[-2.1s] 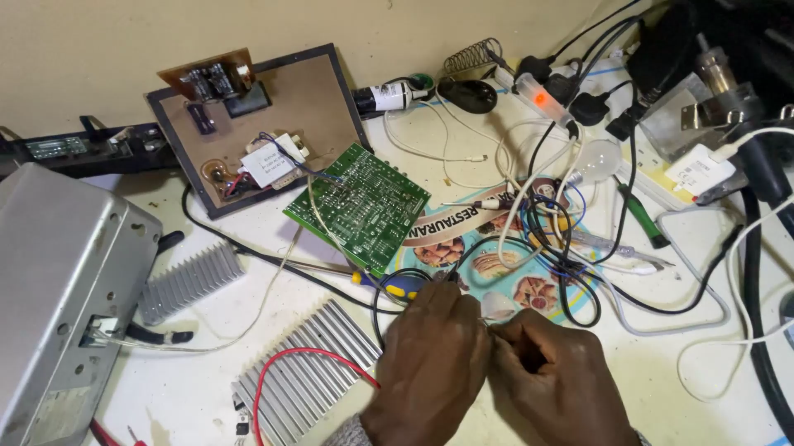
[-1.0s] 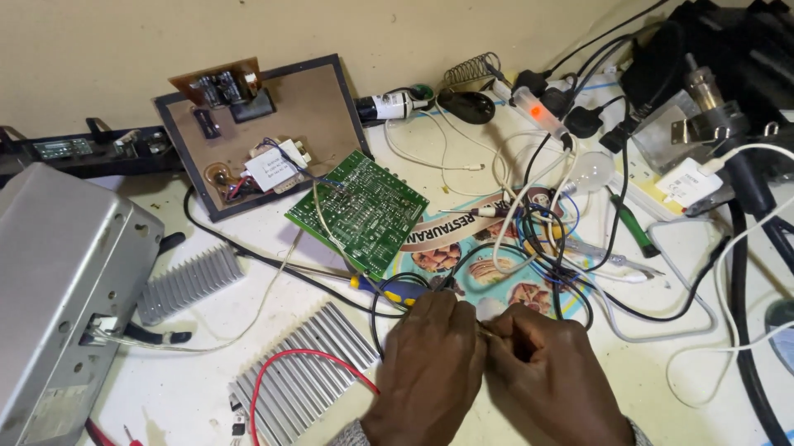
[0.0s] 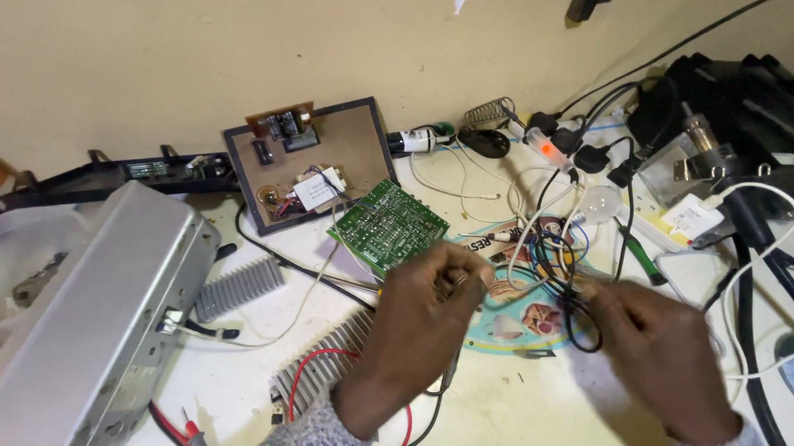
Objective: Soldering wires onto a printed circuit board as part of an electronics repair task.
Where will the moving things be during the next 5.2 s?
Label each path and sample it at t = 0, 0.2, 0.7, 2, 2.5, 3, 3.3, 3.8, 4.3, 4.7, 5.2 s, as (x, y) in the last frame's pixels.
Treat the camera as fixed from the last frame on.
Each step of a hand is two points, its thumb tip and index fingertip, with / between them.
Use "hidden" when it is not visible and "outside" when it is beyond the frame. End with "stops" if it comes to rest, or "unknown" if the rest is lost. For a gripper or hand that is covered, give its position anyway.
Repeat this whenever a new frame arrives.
soldering iron with clear glowing handle: (535, 138) (535, 138) (604, 125) (502, 259) (488, 262) (482, 268) (474, 269) (470, 273) (463, 277) stops
left hand: (488, 273)/(489, 282) (425, 210)/(441, 208) (270, 147)/(288, 136) (375, 196)/(381, 205) (374, 199)/(382, 205) (367, 197)/(374, 206) (371, 200)/(380, 206) (369, 198)/(378, 207) (368, 200)/(380, 207) stops
right hand: (592, 296)/(585, 289) (567, 205)/(589, 132) (641, 171)/(646, 143) (508, 260)/(521, 232) (486, 270)/(499, 238) (487, 305)/(489, 247) (480, 291)/(490, 251) (469, 287)/(477, 256) (457, 281)/(469, 265) (458, 282)/(472, 271) (455, 286)/(467, 273)

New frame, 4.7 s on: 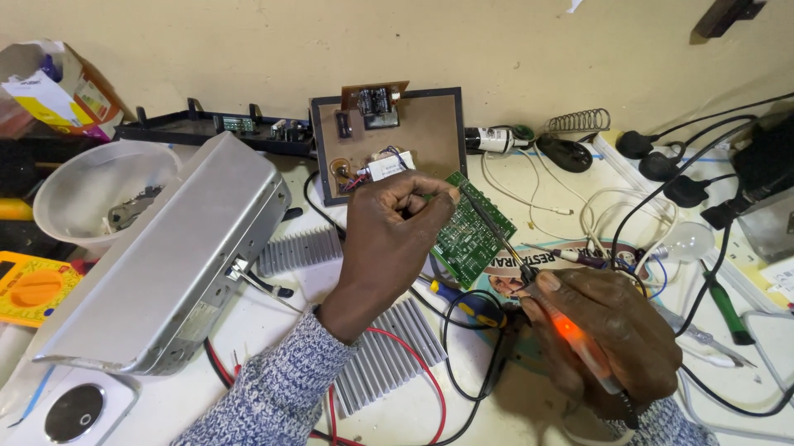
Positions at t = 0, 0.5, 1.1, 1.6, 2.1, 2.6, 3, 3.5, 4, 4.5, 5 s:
soldering iron with clear glowing handle: (540, 294) (537, 294) (538, 185) (516, 183) (513, 186) (533, 182) (539, 166) (555, 293) (532, 299) stops
short piece of solder wire: hidden hidden (459, 221) (453, 228) (447, 215) (440, 202) (462, 215) (438, 186) (429, 182) stops
left hand: (450, 196)/(461, 201) (450, 198)/(462, 203) (481, 215)/(492, 217) (484, 222)/(491, 218) (485, 236)/(501, 230) (466, 201)/(468, 196) (493, 223)/(479, 226) (453, 191)/(452, 202) (448, 188)/(447, 192) stops
right hand: (530, 295)/(551, 287) (527, 298)/(548, 288) (517, 224)/(519, 197) (496, 226)/(503, 188) (509, 226)/(503, 194) (496, 245)/(521, 198) (495, 221)/(528, 180) (566, 332)/(585, 288) (534, 318)/(544, 291) stops

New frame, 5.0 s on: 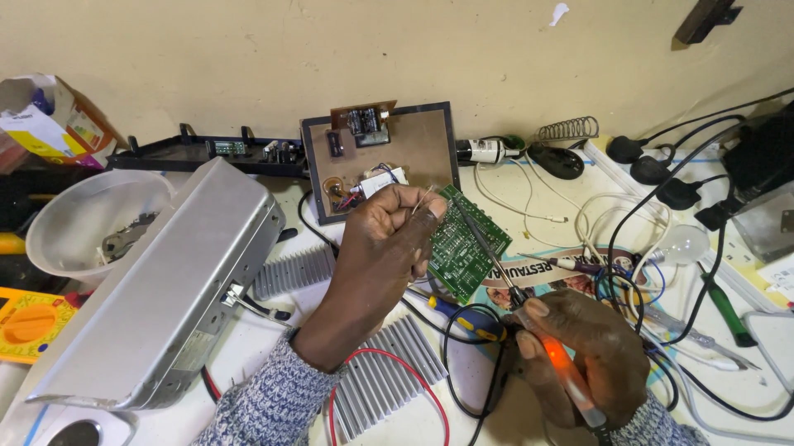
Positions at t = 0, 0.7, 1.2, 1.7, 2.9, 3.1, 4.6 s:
soldering iron with clear glowing handle: (527, 315) (525, 318) (554, 201) (519, 203) (577, 197) (573, 310) (560, 323)
short piece of solder wire: (421, 203) (423, 201) (437, 225) (455, 235) (429, 216) hidden hidden
left hand: (441, 202)/(440, 208) (443, 204)/(439, 211) (471, 223)/(472, 231) (478, 239)/(483, 242) (465, 220)/(472, 227) (446, 212)/(445, 213) (445, 209)/(448, 216)
right hand: (530, 336)/(541, 307) (526, 334)/(532, 307) (533, 223)/(529, 212) (508, 244)/(503, 221) (579, 207)/(569, 168) (585, 334)/(588, 290) (570, 350)/(580, 313)

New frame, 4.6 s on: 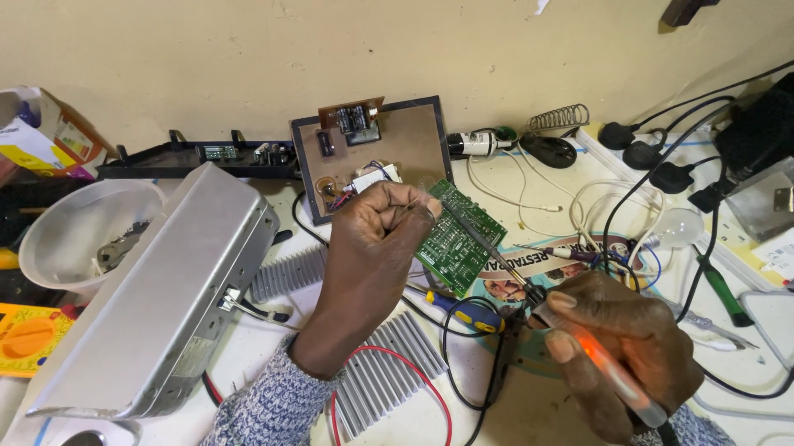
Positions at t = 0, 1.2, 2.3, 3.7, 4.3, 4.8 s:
soldering iron with clear glowing handle: (552, 312) (624, 159) (580, 228) (659, 258) (593, 294) (616, 277)
short piece of solder wire: hidden (465, 281) (467, 253) (255, 340) hidden hidden
left hand: (434, 204)/(438, 211) (485, 264)/(489, 272) (467, 257)/(469, 268) (303, 329)/(314, 326) (322, 398)/(323, 364) (322, 397)/(317, 359)
right hand: (562, 338)/(571, 301) (605, 194)/(607, 167) (560, 240)/(568, 229) (714, 250)/(662, 244) (642, 288)/(598, 284) (666, 275)/(613, 259)

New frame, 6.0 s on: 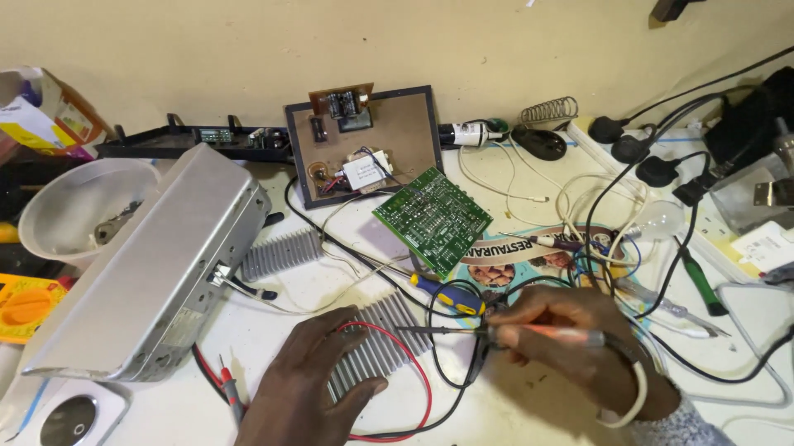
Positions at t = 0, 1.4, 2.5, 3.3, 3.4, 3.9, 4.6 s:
soldering iron with clear glowing handle: (509, 332) (480, 344) (454, 357) (446, 354) (445, 355) (443, 355) (438, 355)
small black transistor: hidden (549, 357) (534, 256) (493, 255) (513, 224) (501, 244) (515, 252)
left hand: (379, 384)/(365, 335) (472, 376)/(495, 363) (453, 356)/(475, 372) (442, 344)/(469, 357) (441, 342)/(469, 354) (427, 334)/(473, 354) (429, 338)/(470, 352)
right hand: (500, 335)/(495, 332) (558, 375)/(561, 369) (554, 258)/(544, 249) (508, 258)/(510, 255) (522, 243)/(525, 239) (518, 250)/(515, 248) (528, 249)/(527, 236)

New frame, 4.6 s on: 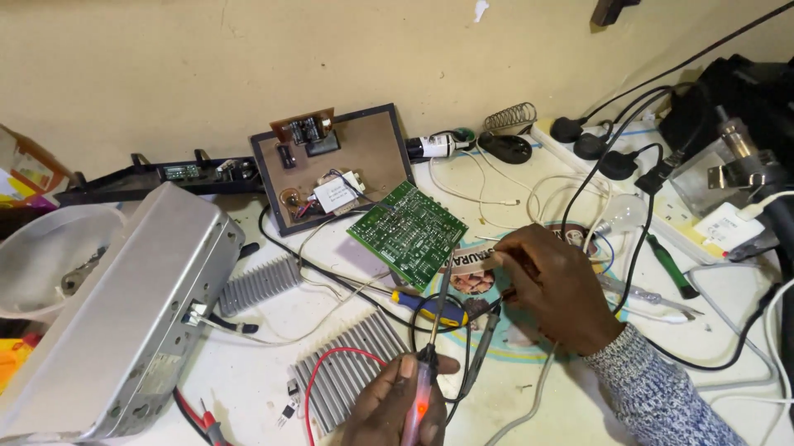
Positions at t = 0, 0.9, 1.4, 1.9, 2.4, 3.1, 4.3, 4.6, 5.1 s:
soldering iron with clear glowing handle: (426, 372) (574, 234) (547, 232) (487, 261) (490, 253) (524, 247) (510, 248) stops
silver speaker box: (130, 316) (130, 316) (130, 316) (130, 316) (125, 306) outside (152, 311) stops
yellow multimeter: (10, 359) (10, 359) (10, 359) (10, 359) (10, 359) hidden (30, 374) outside (14, 382)
small black transistor: (489, 260) (460, 371) outside hidden hidden hidden hidden hidden hidden
left hand: (414, 356)/(457, 365) (469, 410)/(481, 377) (330, 348)/(330, 305) (293, 351)/(257, 290) (162, 357)/(26, 301) outside (77, 388)/(67, 321) (110, 405)/(102, 319) (54, 429)/(51, 312)
right hand: (501, 255)/(499, 243) (553, 262)/(542, 224) (532, 265)/(527, 262) (458, 340)/(467, 300) (461, 327)/(462, 290) (500, 274)/(477, 274) (501, 290)/(489, 285) (500, 290)/(490, 280) (498, 283)/(479, 281)

